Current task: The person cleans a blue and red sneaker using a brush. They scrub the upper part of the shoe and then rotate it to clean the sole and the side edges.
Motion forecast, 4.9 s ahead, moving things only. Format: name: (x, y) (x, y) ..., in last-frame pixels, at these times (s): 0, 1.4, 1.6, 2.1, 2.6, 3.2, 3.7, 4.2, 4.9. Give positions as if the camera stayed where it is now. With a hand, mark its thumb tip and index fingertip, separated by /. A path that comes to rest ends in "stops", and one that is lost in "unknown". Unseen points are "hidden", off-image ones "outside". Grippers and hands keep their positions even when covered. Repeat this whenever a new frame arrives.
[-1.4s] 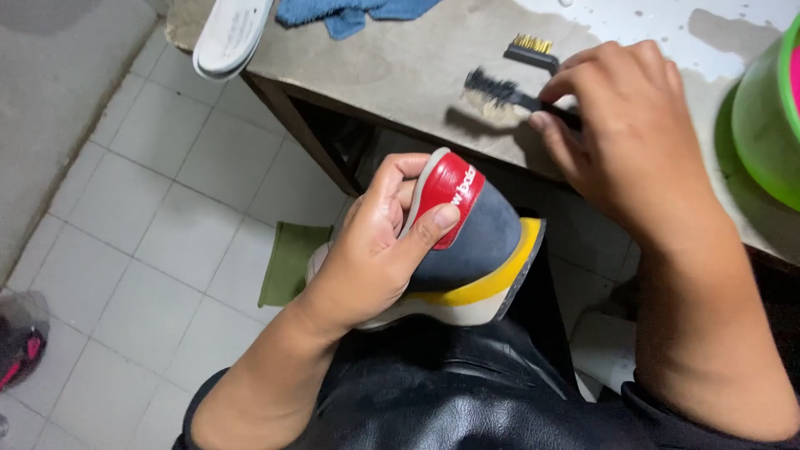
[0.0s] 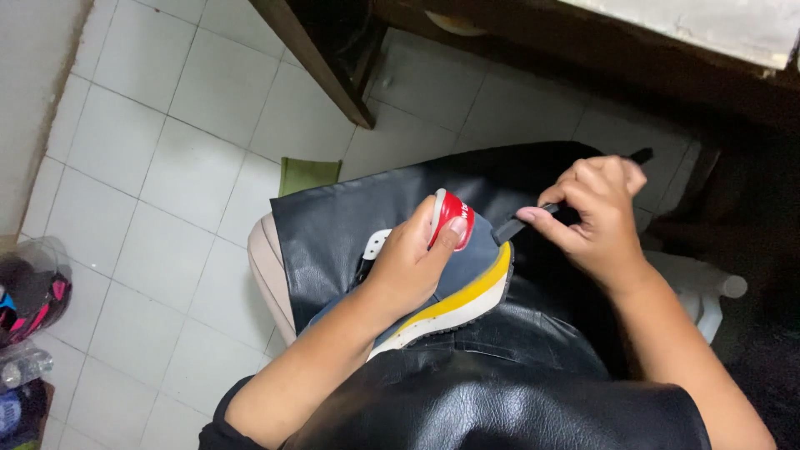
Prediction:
blue and red sneaker: (419, 300) (414, 319) (411, 318) (409, 323) (412, 323) (415, 322) (414, 316) (409, 306) (397, 310)
black brush with dark bristles: (569, 198) (544, 223) (541, 234) (516, 252) (540, 232) (535, 238) (549, 214) (541, 222) (621, 190)
left hand: (458, 225)/(451, 206) (443, 247)/(445, 260) (443, 242)/(437, 261) (443, 246)/(446, 259) (443, 249)/(445, 262) (449, 251)/(454, 239) (443, 240)/(450, 232) (452, 244)/(450, 232) (470, 214)/(483, 225)
right hand: (524, 212)/(544, 210) (501, 225)/(528, 217) (477, 258)/(505, 244) (462, 283)/(485, 267) (487, 236)/(512, 229) (488, 241)/(511, 237) (507, 216)/(530, 214) (497, 228)/(521, 225) (543, 204)/(576, 191)

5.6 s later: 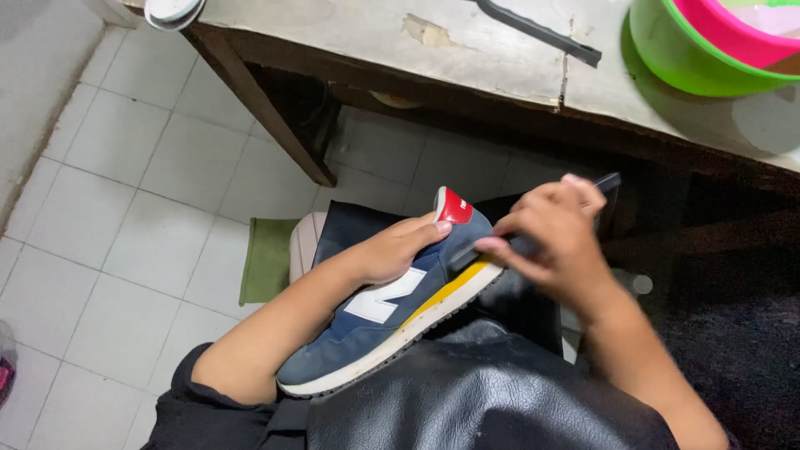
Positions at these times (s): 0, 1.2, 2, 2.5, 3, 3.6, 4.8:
blue and red sneaker: (388, 300) (338, 289) (378, 298) stops
black brush with dark bristles: (531, 225) (524, 221) (533, 198) (489, 231) (512, 209) (518, 198) (523, 200)
left hand: (447, 232)/(476, 224) (399, 199)/(420, 202) (431, 221)/(454, 232) (434, 222)/(457, 236) (430, 222)/(454, 239) (426, 219)/(452, 230) (425, 225)/(449, 231)
right hand: (479, 241)/(497, 234) (498, 227)/(502, 212) (485, 215)/(497, 208) (440, 260)/(453, 253) (461, 229)/(473, 222) (470, 217)/(480, 208) (480, 213)/(485, 206)

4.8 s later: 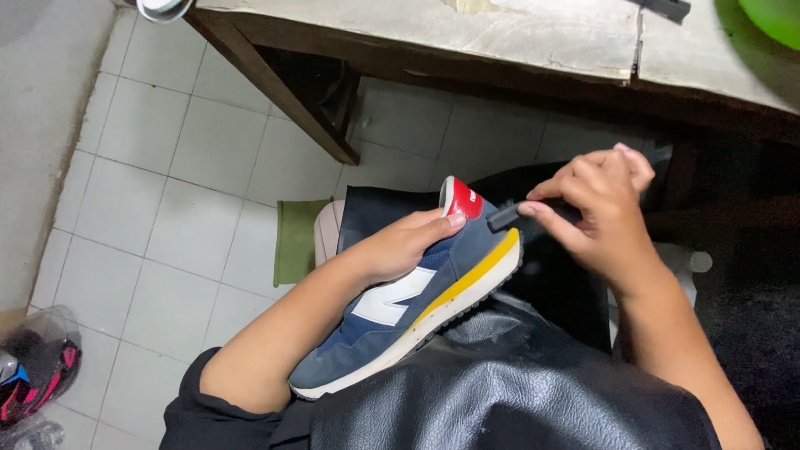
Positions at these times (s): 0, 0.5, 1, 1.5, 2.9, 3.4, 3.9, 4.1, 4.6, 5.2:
black brush with dark bristles: (575, 191) (528, 230) (587, 188) (537, 232) (540, 222) (543, 216) (565, 205) (529, 232) (600, 173) (570, 201)
right hand: (524, 207)/(530, 199) (475, 257)/(483, 252) (531, 207)/(541, 199) (485, 264)/(494, 259) (490, 256)/(499, 244) (483, 247)/(496, 236) (506, 235)/(520, 224) (471, 262)/(486, 253) (530, 185)/(546, 184) (497, 220)/(514, 220)

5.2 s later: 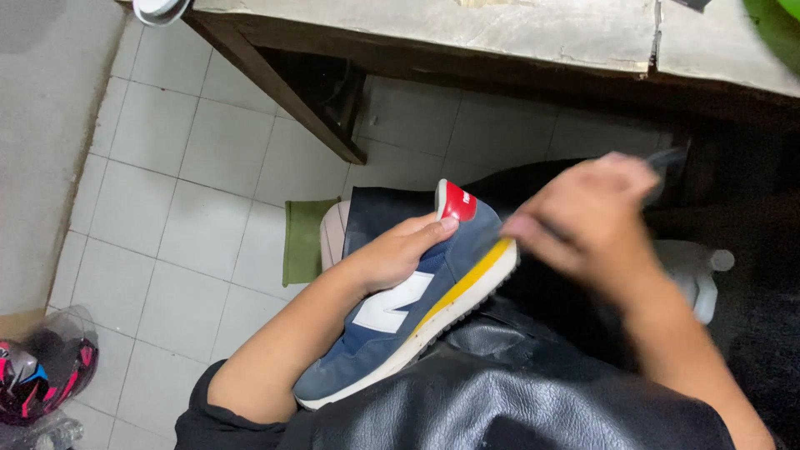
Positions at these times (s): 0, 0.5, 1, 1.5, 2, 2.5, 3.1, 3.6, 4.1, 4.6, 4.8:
blue and red sneaker: (404, 304) (405, 304) (403, 305) (432, 261) (441, 252) (427, 262) (422, 273) stops
black brush with dark bristles: (581, 202) (583, 203) (577, 204) (605, 215) (586, 226) (557, 219) (553, 222) (529, 227) (539, 231) (536, 235) (537, 250)
left hand: (452, 222)/(480, 224) (451, 221)/(481, 225) (462, 249)/(476, 228) (438, 301)/(429, 278) (450, 291)/(436, 258) (435, 215)/(436, 235) (438, 223)/(444, 246) (439, 226)/(453, 237) (436, 230)/(448, 243) (435, 234)/(440, 254) (422, 232)/(430, 254)
right hand: (503, 223)/(522, 222) (503, 228)/(531, 219) (521, 222)/(529, 216) (569, 221)/(580, 220) (553, 232)/(561, 229) (509, 230)/(521, 226) (479, 233)/(490, 229) (462, 240)/(475, 237) (475, 242)/(488, 242) (482, 250)/(490, 249) (492, 269)/(498, 269)

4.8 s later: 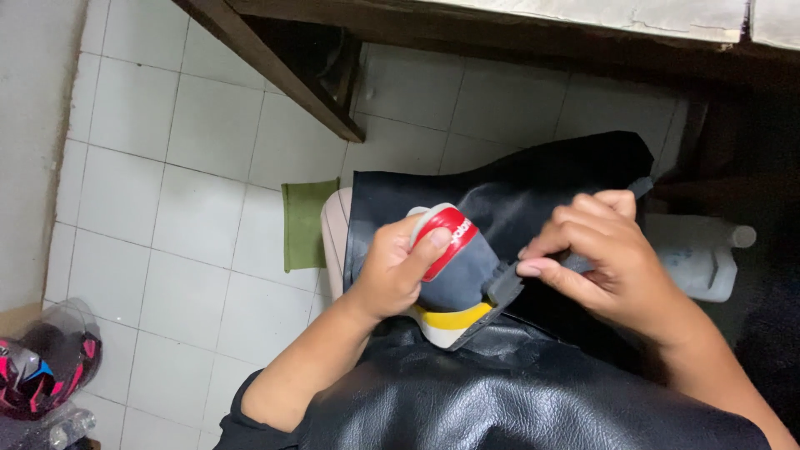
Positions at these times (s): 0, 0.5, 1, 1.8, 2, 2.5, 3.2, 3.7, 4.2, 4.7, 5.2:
blue and red sneaker: (448, 278) (434, 283) (431, 283) (446, 319) (443, 325) (441, 274) (503, 174) (506, 186) (496, 222) (462, 244) (466, 256)
black brush with dark bristles: (569, 244) (528, 263) (550, 251) (509, 254) (503, 267) (545, 183) outside stops
black brush with brass bristles: outside outside outside outside outside outside outside outside (610, 54) (574, 239) (559, 275)
left hand: (444, 230)/(452, 252) (412, 273)/(417, 288) (376, 294)/(378, 303) (390, 306)/(384, 303) (394, 303)/(386, 305) (430, 295)/(407, 281) (472, 123)/(410, 143) (430, 150)/(377, 165) (399, 191)/(380, 210) (422, 251)/(392, 273) (442, 280)/(414, 302)
right hand: (524, 269)/(530, 268) (488, 304)/(495, 301) (515, 274)/(519, 266) (484, 340)/(478, 263) (476, 344)/(475, 271) (511, 209)/(511, 152) outside outside outside (513, 265)/(527, 254) (506, 308)/(512, 294)

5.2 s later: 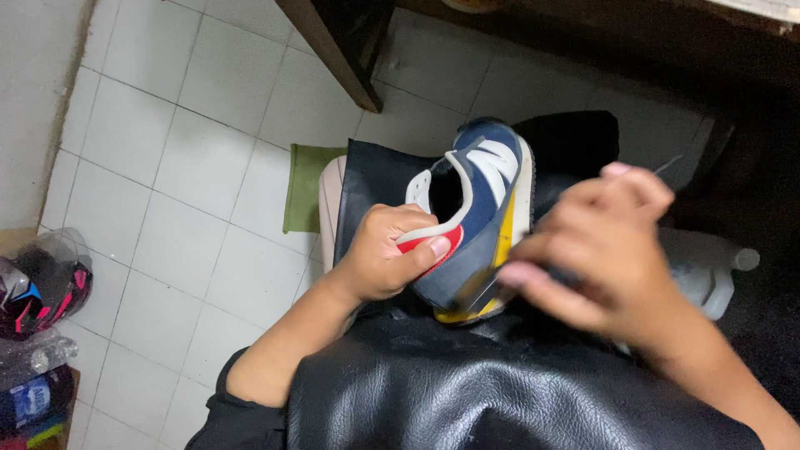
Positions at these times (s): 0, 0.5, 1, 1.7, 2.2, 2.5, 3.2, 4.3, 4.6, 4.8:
blue and red sneaker: (472, 219) (466, 216) (470, 219) (463, 155) (446, 151) (424, 198) (460, 263) (468, 262) (464, 255) (457, 248)
black brush with brass bristles: (569, 238) (542, 247) (547, 231) (536, 215) (546, 161) (536, 183) (553, 288) (541, 282) (535, 269) (551, 245)
left hand: (444, 238)/(412, 259) (438, 236)/(404, 257) (440, 228)/(405, 247) (340, 120)/(398, 56) (443, 209)/(384, 17) (423, 196)/(414, 54) (478, 238)/(459, 159) (483, 241)/(456, 165) (470, 224)/(448, 160) (448, 210)/(446, 155)
right hand: (505, 273)/(513, 260) (491, 279)/(497, 265) (513, 242)/(512, 220) (496, 166)/(506, 169) (517, 116)/(503, 138) (527, 160)/(505, 191) (501, 310)/(473, 292) (496, 322)/(469, 301) (491, 307)/(465, 285) (510, 276)/(486, 247)

